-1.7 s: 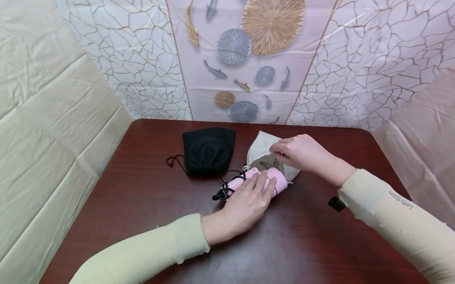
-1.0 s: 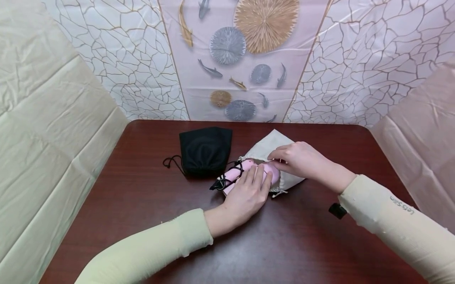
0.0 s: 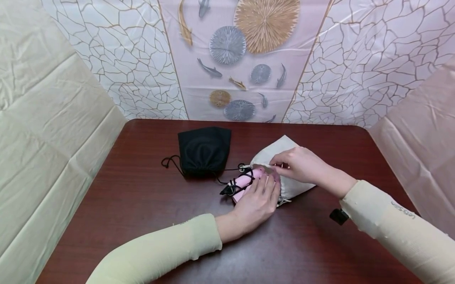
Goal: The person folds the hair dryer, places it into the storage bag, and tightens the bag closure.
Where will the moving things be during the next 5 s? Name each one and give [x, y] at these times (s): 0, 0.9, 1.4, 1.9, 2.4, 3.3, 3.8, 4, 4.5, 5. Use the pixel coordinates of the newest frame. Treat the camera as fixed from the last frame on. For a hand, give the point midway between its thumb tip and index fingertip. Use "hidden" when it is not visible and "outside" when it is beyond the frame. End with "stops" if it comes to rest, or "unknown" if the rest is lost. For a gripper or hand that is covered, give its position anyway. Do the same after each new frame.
pink hair dryer with black cord: [255, 182] [247, 196] [259, 191] [271, 199] [275, 211] [262, 195] [257, 188] stops
left hand: [279, 187] [267, 202] [278, 197] [289, 207] [295, 222] [280, 202] [275, 195] [274, 193] [272, 192] [265, 190]
right hand: [277, 167] [284, 160] [285, 162] [285, 167] [284, 165] [284, 172] [284, 179] [283, 179] [280, 175] [277, 174]

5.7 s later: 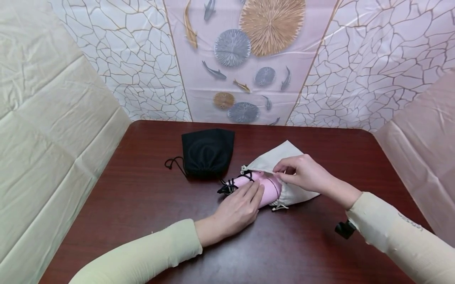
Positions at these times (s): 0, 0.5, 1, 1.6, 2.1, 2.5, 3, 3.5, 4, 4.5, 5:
pink hair dryer with black cord: [259, 189] [259, 182] [259, 181] [259, 182] [258, 182] [259, 179] stops
left hand: [264, 194] [269, 185] [270, 179] [264, 191] [260, 188] [259, 183] [263, 180] [266, 181] [256, 180] [251, 172] [251, 171]

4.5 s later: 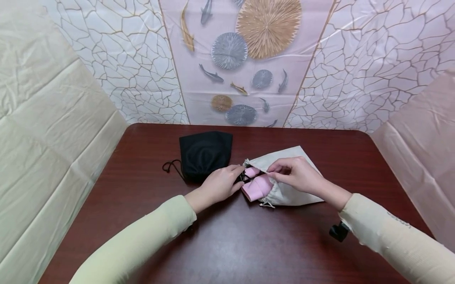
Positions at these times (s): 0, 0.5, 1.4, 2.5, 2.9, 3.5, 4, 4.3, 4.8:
left hand: [249, 175] [249, 174] [250, 166] [255, 176] [250, 175] [248, 176] [257, 183] [258, 183] [264, 179]

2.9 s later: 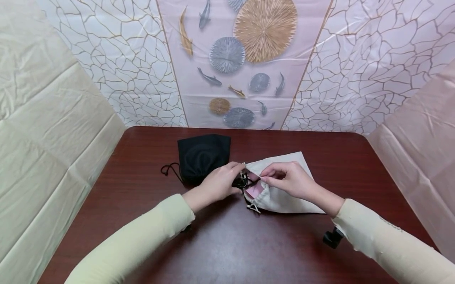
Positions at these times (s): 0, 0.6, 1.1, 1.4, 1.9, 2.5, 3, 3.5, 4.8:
pink hair dryer with black cord: [255, 185] [261, 186] [261, 186] [265, 186] [267, 187] [268, 186] [268, 185] [272, 184] [276, 190]
left hand: [249, 177] [247, 178] [255, 184] [256, 185] [262, 181] [262, 177] [258, 171] [248, 168] [265, 187]
right hand: [267, 178] [273, 178] [277, 178] [276, 179] [276, 181] [278, 179] [278, 179] [283, 173] [284, 186]

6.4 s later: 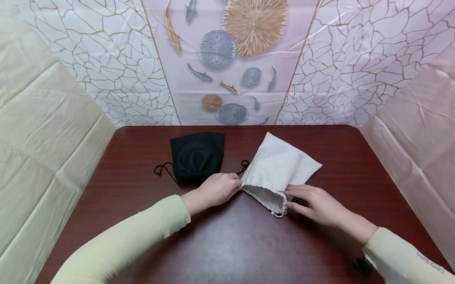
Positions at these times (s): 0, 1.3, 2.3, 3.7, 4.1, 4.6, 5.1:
off-white drawstring bag: [278, 171] [272, 166] [272, 166] [270, 162] [270, 162] [270, 163] [271, 157]
left hand: [244, 188] [245, 189] [245, 191] [243, 183] [241, 182] [236, 181] [231, 168]
right hand: [288, 197] [296, 186] [301, 199] [314, 186] [316, 193] [322, 206] [342, 184]

